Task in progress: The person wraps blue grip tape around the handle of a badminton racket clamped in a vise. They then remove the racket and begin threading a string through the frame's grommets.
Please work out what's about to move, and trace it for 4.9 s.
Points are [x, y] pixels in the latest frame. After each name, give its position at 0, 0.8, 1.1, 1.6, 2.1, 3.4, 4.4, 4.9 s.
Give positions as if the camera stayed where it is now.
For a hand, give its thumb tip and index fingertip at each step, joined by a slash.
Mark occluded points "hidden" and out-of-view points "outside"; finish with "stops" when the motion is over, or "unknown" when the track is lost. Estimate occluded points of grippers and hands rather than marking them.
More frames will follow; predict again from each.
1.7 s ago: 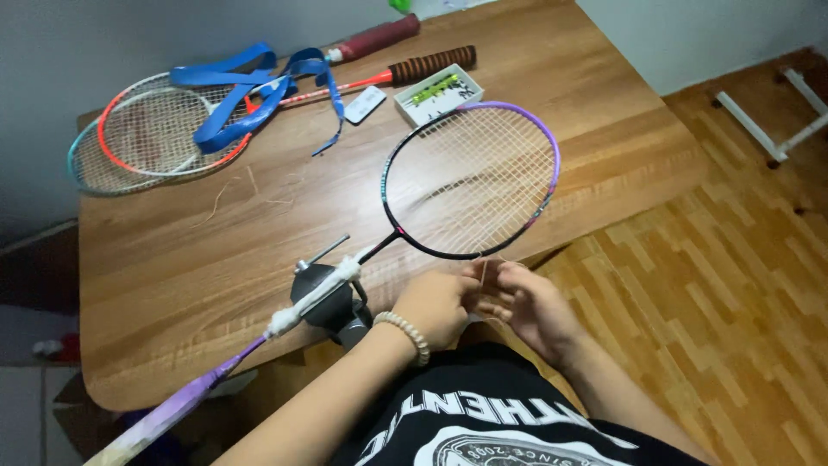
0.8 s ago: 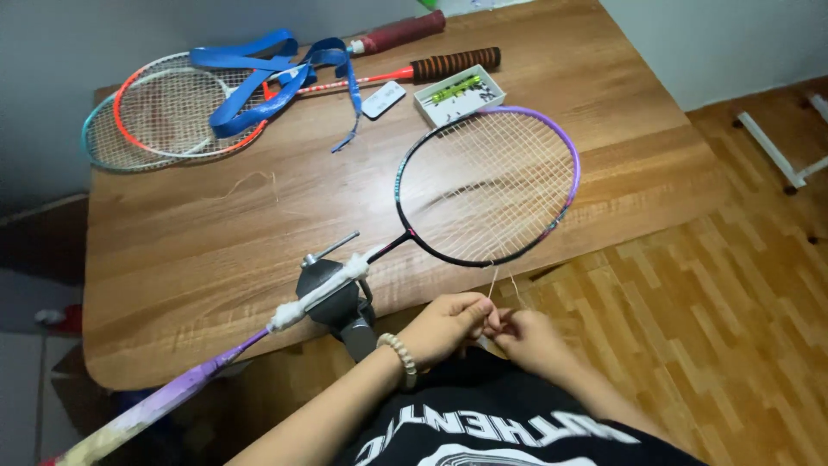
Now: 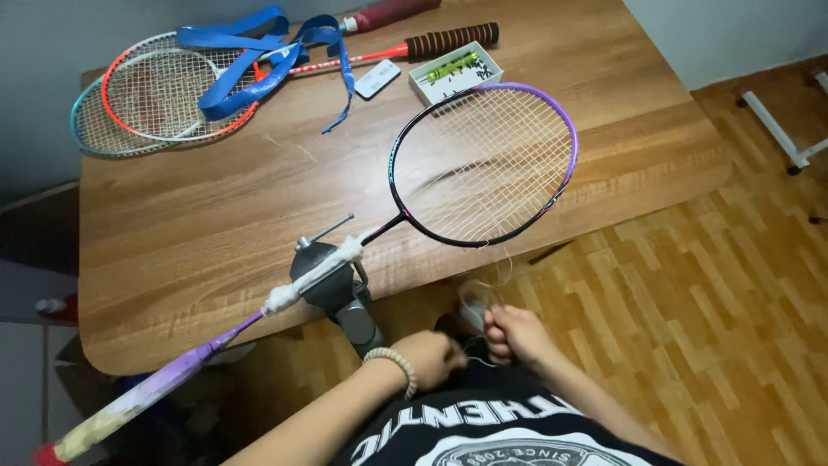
thin white racket string: [481, 300] [503, 282] [479, 302] [486, 264] [487, 279] [483, 297] [484, 292] [490, 301]
left hand: [462, 362]/[462, 359] [467, 261]/[483, 274] [471, 332]/[472, 347] [475, 339]/[473, 354] [483, 289]/[491, 311] [470, 335]/[471, 346] [465, 263]/[474, 267] [487, 275]/[492, 283]
right hand: [495, 307]/[490, 323] [513, 352]/[515, 364] [476, 330]/[463, 297] [494, 269]/[488, 273] [489, 326]/[477, 329] [497, 302]/[469, 305] [502, 322]/[498, 337] [509, 318]/[509, 332]

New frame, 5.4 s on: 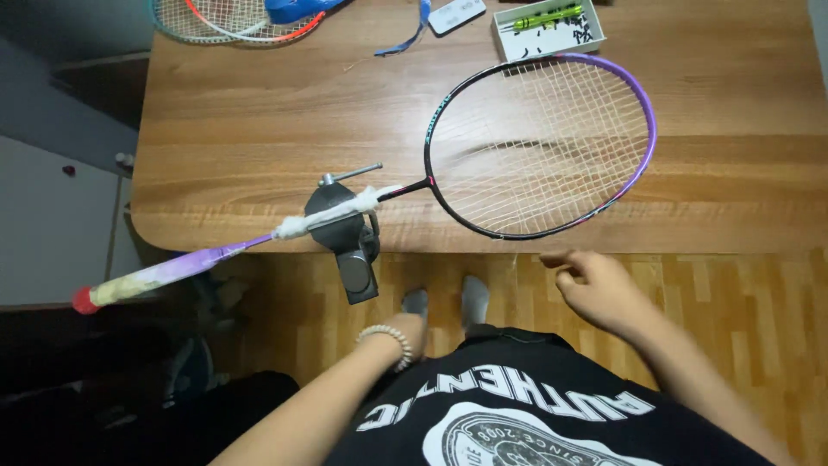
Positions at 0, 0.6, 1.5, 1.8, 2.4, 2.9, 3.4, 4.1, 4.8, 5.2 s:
thin white racket string: [515, 263] [469, 80] [453, 90] [470, 79] [453, 76] [467, 48] [465, 77] [455, 56] [447, 56] [462, 52]
left hand: [421, 347]/[413, 342] [470, 289]/[466, 287] [444, 95]/[440, 92] [466, 88]/[456, 90] [469, 74]/[451, 75] [467, 52]/[462, 33] [458, 84]/[460, 85] [442, 31]/[443, 37] [422, 27]/[419, 36] [430, 21]/[428, 20]
right hand: [558, 282]/[542, 262] [479, 76]/[471, 71] [455, 84]/[470, 89] [445, 68]/[471, 94] [443, 38]/[452, 81] [474, 62]/[463, 56] [466, 64]/[469, 71] [467, 53]/[464, 70] [459, 40]/[455, 51] [464, 50]/[469, 59]

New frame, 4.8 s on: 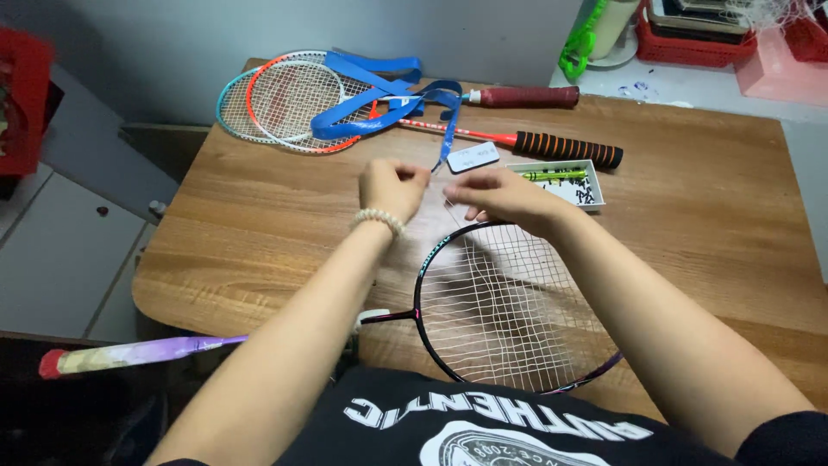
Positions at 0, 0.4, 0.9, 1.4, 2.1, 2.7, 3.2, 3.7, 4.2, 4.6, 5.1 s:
thin white racket string: [444, 201] [457, 200] [465, 193] [477, 161] [428, 159] [454, 192] [396, 135] [447, 151] [373, 153] [467, 137] [438, 198]
left hand: [426, 173]/[423, 178] [433, 170]/[433, 166] [462, 217]/[439, 202] [447, 195]/[449, 204] [380, 119]/[390, 128] [451, 213]/[450, 215] [340, 98]/[351, 104] [454, 194]/[474, 197] [287, 90]/[307, 86] [461, 192]/[462, 199] [422, 165]/[438, 167]
right hand: [454, 193]/[451, 198] [458, 199]/[463, 206] [466, 172]/[469, 185] [482, 166]/[480, 177] [460, 178]/[457, 191] [457, 173]/[452, 164] [447, 184]/[444, 203] [440, 123]/[433, 143] [437, 190]/[454, 214] [477, 56]/[477, 86] [443, 198]/[445, 217]

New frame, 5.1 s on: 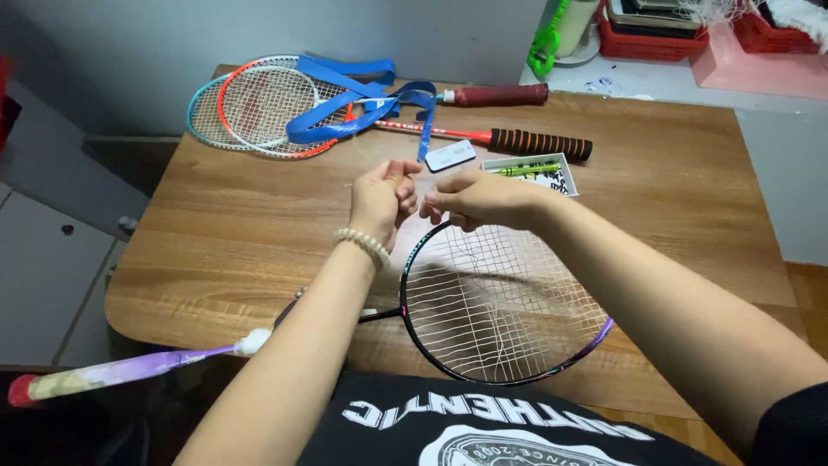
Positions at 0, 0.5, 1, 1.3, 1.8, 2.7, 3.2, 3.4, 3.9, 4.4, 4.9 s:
thin white racket string: [420, 201] [390, 163] [437, 72] [406, 216] [413, 190] [402, 210] [365, 189] [365, 189] [365, 189] [365, 189] [467, 349]
left hand: [403, 168]/[418, 170] [356, 122]/[380, 121] [433, 183]/[444, 186] [360, 173]/[355, 158] [389, 184]/[410, 195] [341, 164]/[351, 161] [422, 192]/[440, 197] [391, 221]/[406, 220] [427, 264]/[432, 274] [429, 268]/[426, 276] [427, 268]/[423, 275]
right hand: [425, 200]/[427, 219] [397, 165]/[405, 189] [451, 77]/[445, 110] [422, 194]/[419, 200] [455, 151]/[447, 141] [444, 167]/[439, 170] [456, 178]/[471, 139] [480, 252]/[464, 242] [521, 375]/[512, 411] [519, 384]/[506, 402] [515, 401]/[513, 413]

